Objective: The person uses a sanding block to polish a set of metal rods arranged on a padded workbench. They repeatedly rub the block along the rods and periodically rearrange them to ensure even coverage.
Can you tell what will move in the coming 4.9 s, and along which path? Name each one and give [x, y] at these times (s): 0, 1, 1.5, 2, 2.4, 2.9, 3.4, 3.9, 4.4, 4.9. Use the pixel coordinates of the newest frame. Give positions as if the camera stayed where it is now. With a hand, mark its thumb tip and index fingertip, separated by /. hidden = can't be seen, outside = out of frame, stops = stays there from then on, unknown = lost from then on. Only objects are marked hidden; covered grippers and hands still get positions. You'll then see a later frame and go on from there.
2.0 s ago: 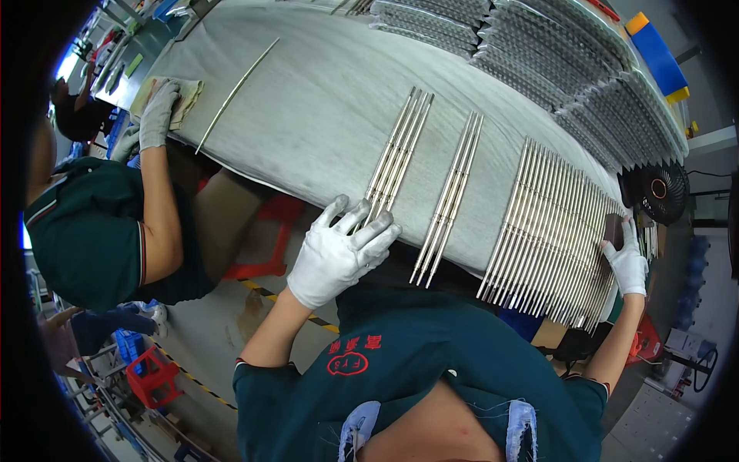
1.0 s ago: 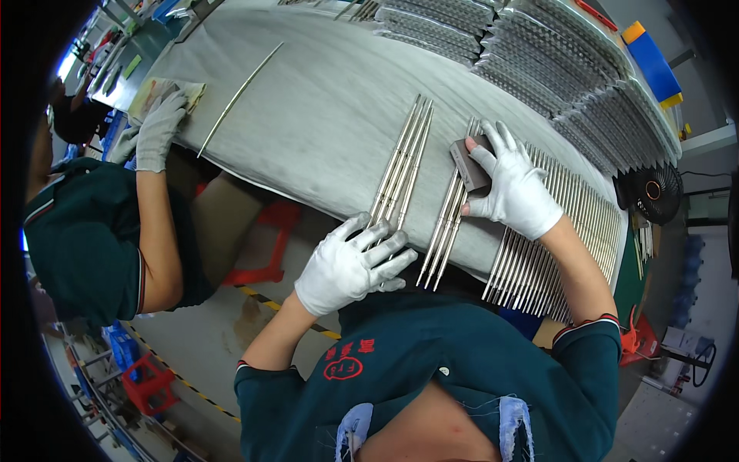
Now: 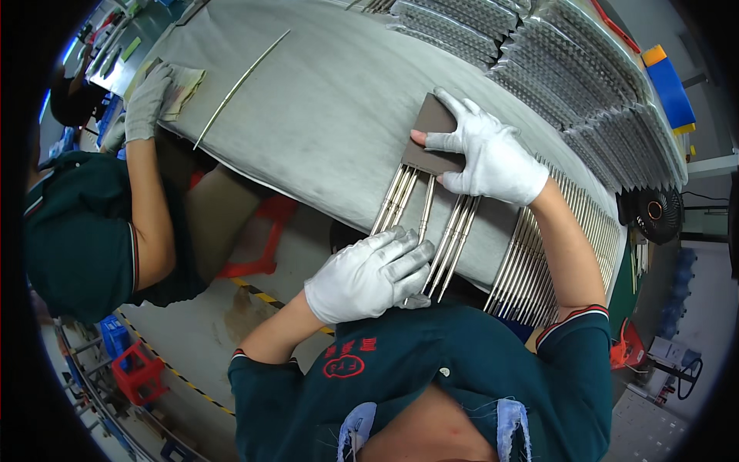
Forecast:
brown sanding block: [436, 139] [444, 147] [472, 157] [461, 168] [440, 173] [457, 164] [455, 168] [448, 173] [485, 201] [536, 202]
bunch of metal rods: [401, 188] [401, 188] [401, 188] [401, 188] [401, 188] [401, 188] [401, 188] [401, 188] [401, 188] [411, 176]
metal rod: [430, 192] [432, 191] [433, 186] [432, 193] [431, 211] [430, 195] [430, 201] [431, 209] [434, 183] [426, 181]
left hand: [419, 302]/[424, 271] [427, 300]/[426, 268] [424, 303]/[424, 268] [425, 302]/[428, 267] [427, 300]/[431, 267] [429, 297]/[433, 263] [425, 295]/[437, 264] [429, 295]/[433, 264] [425, 291]/[434, 261] [404, 306]/[422, 244]
right hand: [455, 181]/[426, 137] [452, 189]/[428, 145] [481, 194]/[459, 150] [469, 205]/[444, 165] [452, 209]/[424, 171] [466, 200]/[438, 157] [471, 211]/[443, 170] [468, 210]/[442, 172] [496, 243]/[474, 200] [525, 261]/[535, 205]

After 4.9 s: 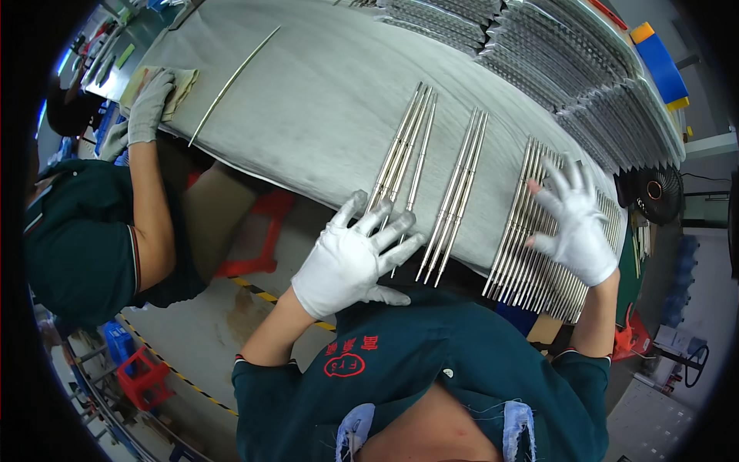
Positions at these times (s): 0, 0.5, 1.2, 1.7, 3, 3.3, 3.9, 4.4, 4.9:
brown sanding block: [532, 181] [575, 183] stops
bunch of metal rods: [398, 154] [408, 157] [410, 152] [395, 157] [386, 159] stops
metal rod: [419, 165] [422, 165] [422, 158] [408, 160] [399, 163] [410, 167] [406, 170] [425, 174] [407, 173]
bunch of metal rods: [457, 193] [439, 172] [439, 162] [423, 161] [413, 165] [424, 169] [424, 175] [441, 180] [423, 179]
left hand: [402, 294]/[417, 229] [405, 289]/[420, 214] [416, 294]/[441, 234] [403, 286]/[423, 221] [386, 277]/[401, 223] [401, 284]/[418, 233] [393, 284]/[411, 233] [412, 295]/[439, 260] [388, 283]/[407, 241]
right hand: [524, 245]/[531, 187] [448, 268]/[435, 207] [456, 159]/[454, 109] [389, 113]/[378, 80] [383, 116]/[377, 72] [409, 128]/[402, 85] [405, 125]/[400, 83] [439, 139]/[433, 96] [407, 127]/[404, 84]

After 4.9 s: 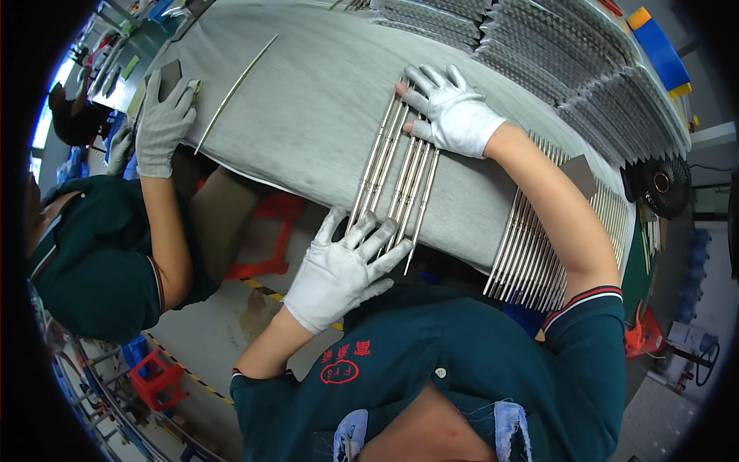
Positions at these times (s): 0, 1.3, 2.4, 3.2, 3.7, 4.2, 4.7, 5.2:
bunch of metal rods: [382, 158] [412, 167] [420, 169] [396, 160] [397, 163] [395, 161] [415, 163] [396, 160]
metal rod: [404, 173] [442, 191] [442, 191] [439, 200] [409, 168] [407, 164] [428, 167] [409, 164]
bunch of metal rods: [419, 179] [454, 193] [454, 193] [452, 202] [423, 172] [421, 169] [441, 172] [422, 169]
left hand: [389, 282]/[406, 241] [402, 281]/[414, 234] [413, 288]/[427, 244] [385, 274]/[389, 225] [393, 288]/[398, 223] [403, 283]/[421, 216] [426, 285]/[447, 242] [396, 275]/[412, 223]
right hand: [404, 128]/[400, 85] [412, 130]/[407, 86] [430, 137]/[421, 86] [428, 166]/[407, 118] [387, 91]/[381, 52] [369, 107]/[359, 73] [406, 118]/[393, 83] [372, 106]/[359, 72]

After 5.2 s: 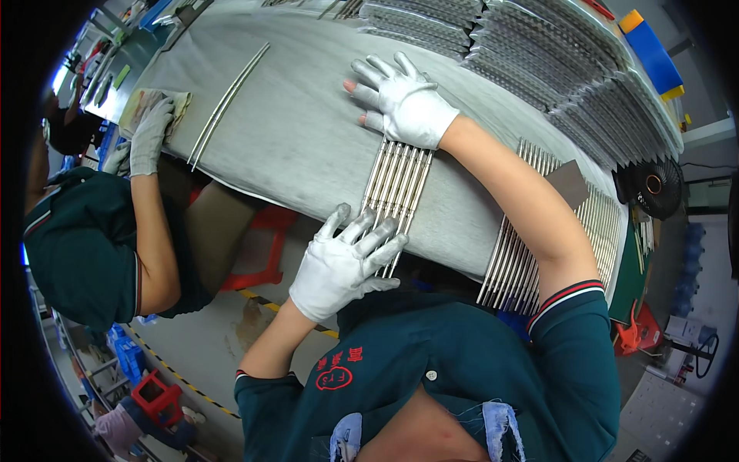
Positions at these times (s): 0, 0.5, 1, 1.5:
bunch of metal rods: [387, 171] [405, 174] [386, 174] [402, 175]
metal rod: [400, 176] [418, 178] [399, 178] [415, 179]
bunch of metal rods: [413, 180] [433, 182] [414, 182] [430, 183]
left hand: [390, 285]/[404, 234] [424, 299]/[442, 258] [391, 281]/[402, 235] [416, 292]/[431, 251]
right hand: [362, 118]/[348, 83] [400, 128]/[383, 94] [365, 117]/[349, 86] [395, 124]/[379, 95]

